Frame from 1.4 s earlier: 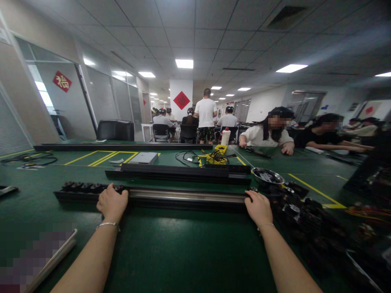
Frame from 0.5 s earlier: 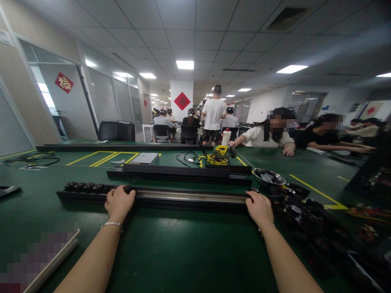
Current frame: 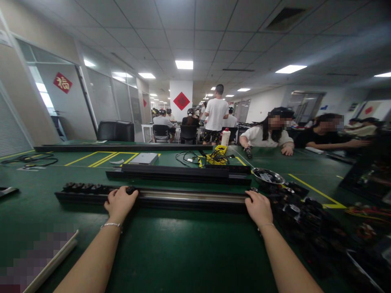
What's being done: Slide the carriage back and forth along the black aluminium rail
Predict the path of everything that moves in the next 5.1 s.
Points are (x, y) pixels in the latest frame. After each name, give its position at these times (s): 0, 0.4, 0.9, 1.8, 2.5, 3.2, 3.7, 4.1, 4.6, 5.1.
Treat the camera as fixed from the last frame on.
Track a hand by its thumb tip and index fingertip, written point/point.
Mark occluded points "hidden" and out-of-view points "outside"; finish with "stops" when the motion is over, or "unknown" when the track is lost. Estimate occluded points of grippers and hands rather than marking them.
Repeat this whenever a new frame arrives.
black wheeled carriage: (130, 190) (131, 190) (133, 191) (135, 190) (137, 191) (141, 191) (142, 191) (148, 192) (157, 192) (168, 193)
left hand: (136, 190)/(130, 188) (137, 189)/(128, 186) (138, 189)/(130, 185) (138, 192)/(136, 185) (141, 191)/(137, 184) (145, 192)/(142, 184) (145, 192)/(143, 184) (151, 193)/(148, 184) (160, 194)/(157, 185) unknown

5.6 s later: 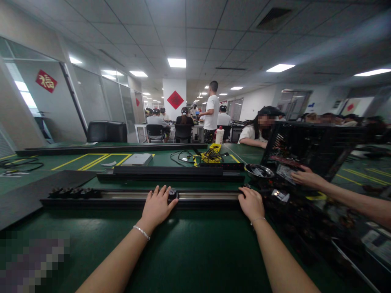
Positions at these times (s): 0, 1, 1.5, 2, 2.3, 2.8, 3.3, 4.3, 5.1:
black wheeled carriage: (173, 195) (183, 194) (187, 195) (189, 195) (190, 195) (192, 194) (197, 194) (201, 194) (202, 194)
left hand: (177, 200)/(170, 187) (186, 205)/(181, 189) (186, 206)/(183, 189) (189, 207)/(185, 189) unknown

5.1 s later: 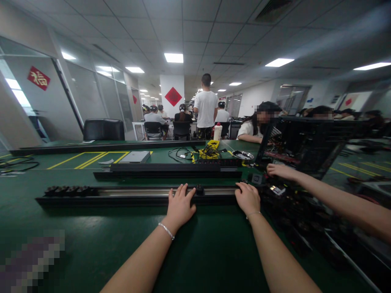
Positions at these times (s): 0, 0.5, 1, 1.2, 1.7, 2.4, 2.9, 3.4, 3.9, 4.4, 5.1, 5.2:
black wheeled carriage: (199, 190) (201, 190) (204, 191) (204, 190) (206, 190) (212, 189) (216, 189) (224, 187) (228, 188) (223, 189) (232, 188) (232, 188)
left hand: (194, 205)/(195, 189) (195, 205)/(197, 189) (196, 206)/(200, 191) (197, 206)/(201, 191) (197, 207)/(201, 191) (196, 207)/(202, 192) (196, 206)/(201, 192) (196, 206)/(201, 193) (196, 199)/(199, 196) (191, 199)/(193, 197) stops
right hand: (239, 190)/(236, 184) (240, 190)/(236, 184) (217, 193)/(211, 183) (206, 198)/(200, 188) (207, 200)/(201, 192) (210, 192)/(207, 192) (215, 189)/(213, 185) (222, 190)/(222, 183) (225, 190)/(226, 185) (220, 191)/(221, 186) (228, 190)/(234, 184) (229, 191)/(235, 184)

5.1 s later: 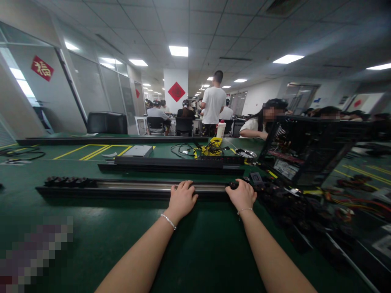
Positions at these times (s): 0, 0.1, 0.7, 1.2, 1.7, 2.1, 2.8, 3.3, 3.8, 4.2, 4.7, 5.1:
black wheeled carriage: (234, 185) (234, 185) (242, 185) (245, 185) stops
right hand: (230, 187)/(236, 181) (231, 187)/(236, 181) (237, 187)/(243, 180) (240, 187)/(248, 181) (241, 187)/(249, 180) (241, 187)/(243, 186) (244, 187)/(246, 184) (243, 187)/(251, 183) (244, 187)/(247, 183) (243, 186)/(248, 183) (240, 186)/(244, 183) (241, 184)/(243, 182)

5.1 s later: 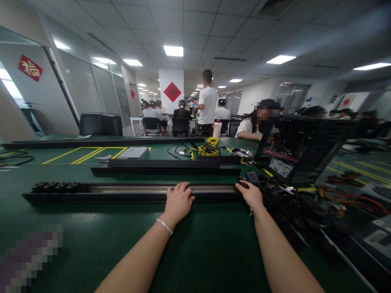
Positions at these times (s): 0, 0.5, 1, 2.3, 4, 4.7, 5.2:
left hand: (193, 197)/(192, 194) (192, 197)/(192, 195) (193, 197)/(192, 195) (193, 196)/(192, 195) (194, 196)/(193, 191) (133, 178)/(125, 172) (93, 184)/(78, 182)

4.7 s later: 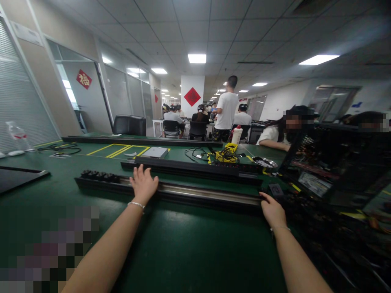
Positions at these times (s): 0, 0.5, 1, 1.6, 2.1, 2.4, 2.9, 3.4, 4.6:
black wheeled carriage: (114, 177) (113, 178) (116, 178) (119, 178) (122, 178) (126, 179) (127, 180) stops
left hand: (155, 176)/(149, 169) (123, 177)/(112, 173) (125, 177)/(111, 174) (126, 178)/(112, 175) (128, 178)/(119, 178) (130, 178)/(123, 178) (132, 179)/(125, 176) stops

